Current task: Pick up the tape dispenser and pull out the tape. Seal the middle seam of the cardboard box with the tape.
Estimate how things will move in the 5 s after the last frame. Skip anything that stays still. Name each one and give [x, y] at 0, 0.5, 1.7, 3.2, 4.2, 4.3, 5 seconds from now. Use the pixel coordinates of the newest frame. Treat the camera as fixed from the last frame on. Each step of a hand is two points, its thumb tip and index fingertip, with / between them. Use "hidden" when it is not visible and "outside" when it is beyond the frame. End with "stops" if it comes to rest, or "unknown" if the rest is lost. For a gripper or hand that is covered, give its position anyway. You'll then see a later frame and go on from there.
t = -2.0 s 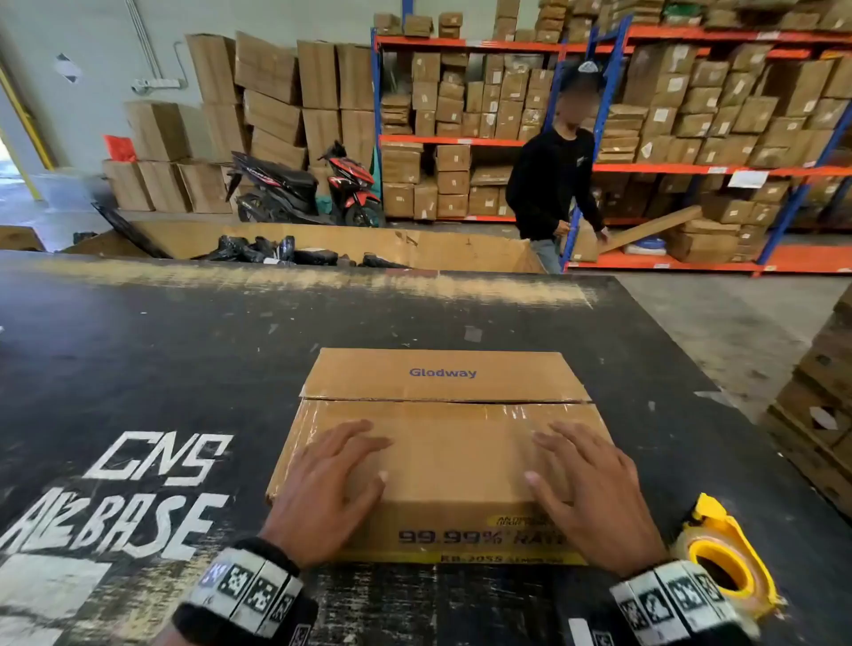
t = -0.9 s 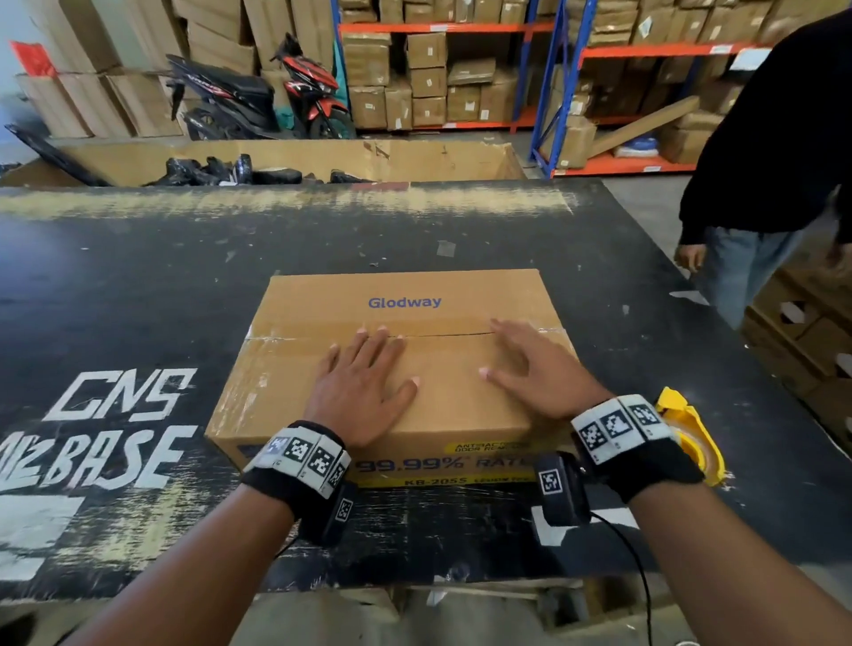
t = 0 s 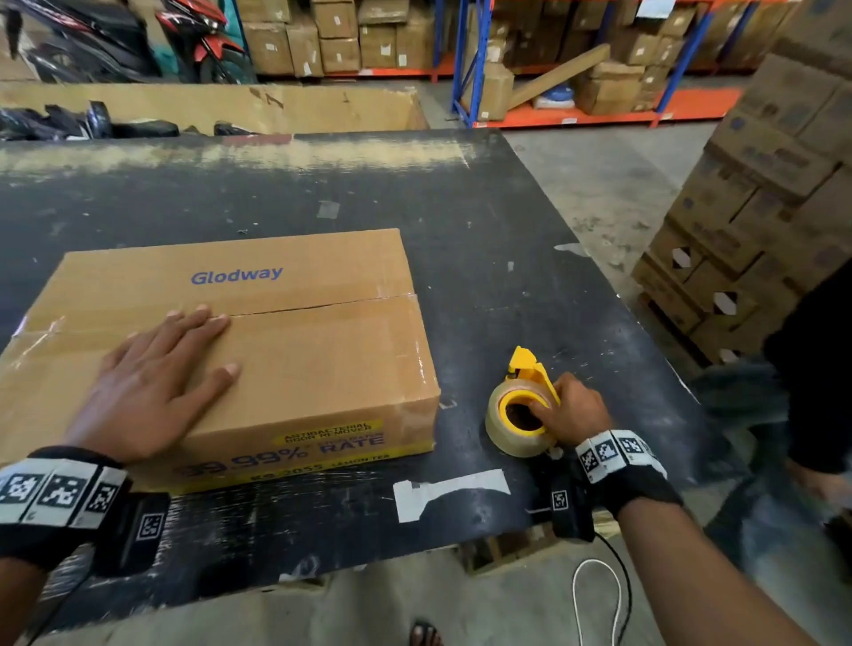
yellow tape dispenser: [523, 406] [429, 255] outside outside [233, 236] [251, 236] [346, 238]
left hand: [230, 365]/[221, 314] [231, 360]/[223, 312] outside [8, 349]/[21, 325] [16, 352]/[39, 304] [39, 348]/[54, 295] [305, 348]/[270, 289]
right hand: [525, 403]/[551, 400] [449, 266]/[463, 227] [42, 296]/[29, 247] outside/[15, 257] [317, 273]/[278, 233] [328, 274]/[280, 233] [356, 274]/[311, 246]

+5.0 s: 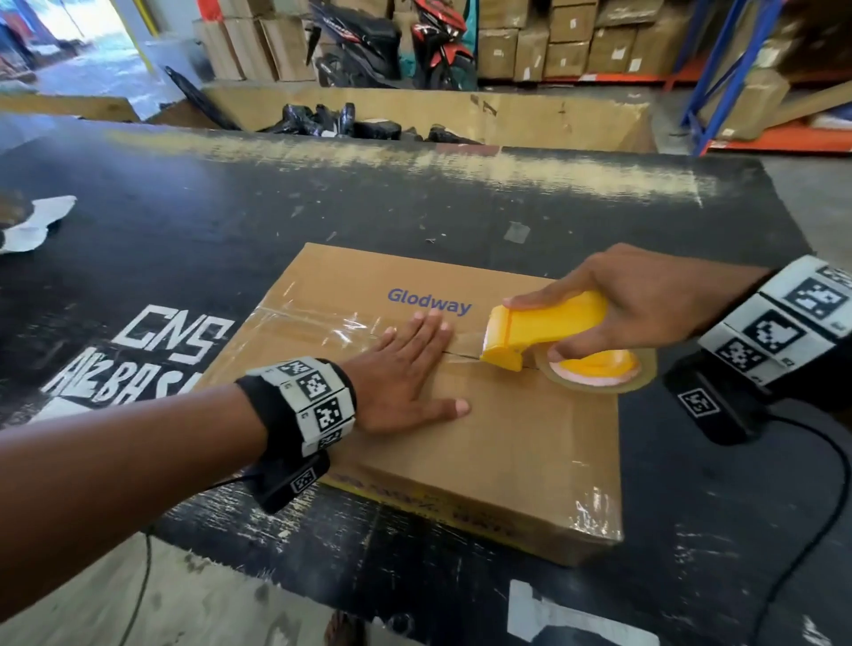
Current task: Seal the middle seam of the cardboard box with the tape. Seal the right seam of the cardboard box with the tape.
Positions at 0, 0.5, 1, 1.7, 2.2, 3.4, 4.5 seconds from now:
yellow tape dispenser: [570, 340] [755, 427] [789, 456] [781, 501] [634, 458] [599, 375] outside
left hand: [465, 405]/[445, 324] [473, 409]/[452, 326] [629, 435]/[651, 411] [729, 361]/[768, 338] [619, 233]/[647, 231] [601, 277]/[624, 272] [590, 324]/[621, 288]
right hand: [550, 352]/[505, 302] [732, 437]/[674, 391] [768, 463]/[753, 383] [729, 518]/outside [552, 462]/[701, 361] [556, 371]/[657, 316] [569, 634]/[626, 577]

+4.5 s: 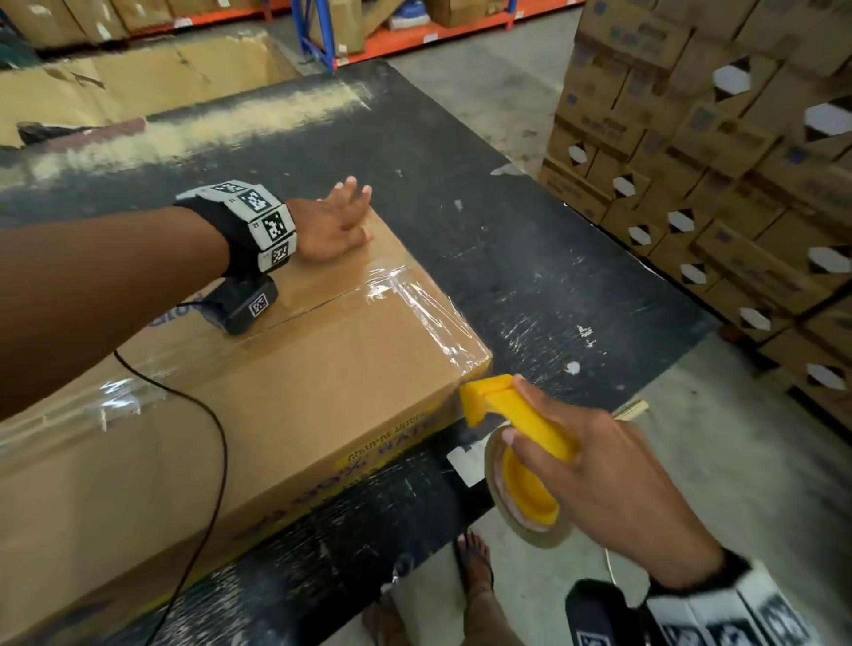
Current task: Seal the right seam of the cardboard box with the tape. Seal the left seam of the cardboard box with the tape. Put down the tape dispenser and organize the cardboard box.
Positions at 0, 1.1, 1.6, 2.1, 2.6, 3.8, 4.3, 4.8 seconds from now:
yellow tape dispenser: [522, 453] [600, 483] outside outside outside hidden outside outside
left hand: [366, 231]/[366, 190] [531, 365]/[561, 330] [235, 294]/[268, 206] outside outside outside/[19, 349] outside/[0, 328] outside/[35, 562]
right hand: [508, 429]/[508, 370] [559, 541]/[631, 432] outside/[506, 645] outside outside unknown

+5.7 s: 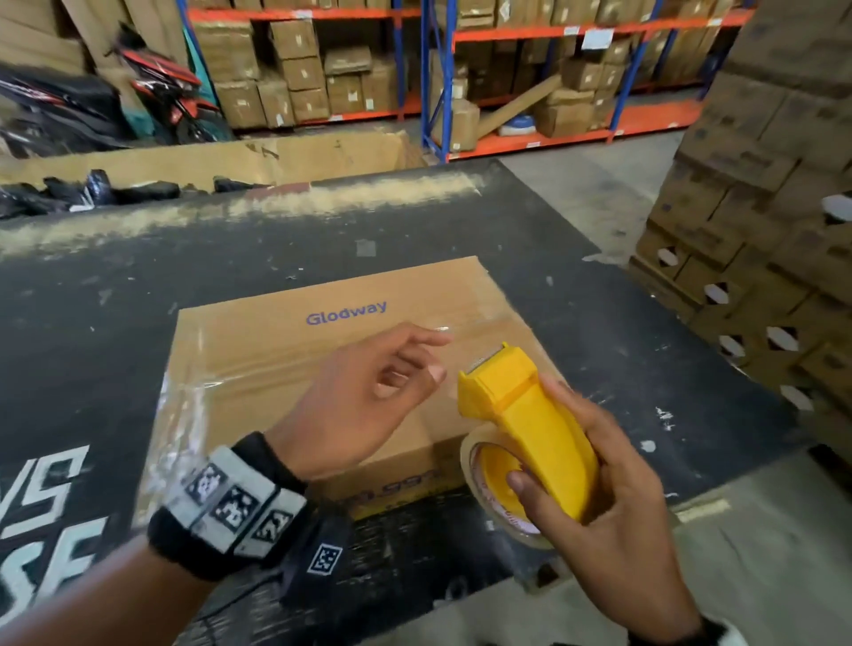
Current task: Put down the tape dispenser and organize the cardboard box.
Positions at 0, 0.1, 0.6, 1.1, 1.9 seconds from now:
yellow tape dispenser: [526, 440] [596, 423] [616, 391] [592, 409] [606, 415]
left hand: [440, 368]/[452, 343] [501, 394]/[509, 357] [555, 429]/[551, 380] [557, 427]/[553, 377] [283, 471]/[272, 414]
right hand: [510, 487]/[547, 386] [580, 453]/[623, 367] [631, 382]/[628, 372] [602, 391]/[602, 396] [442, 423]/[433, 378]

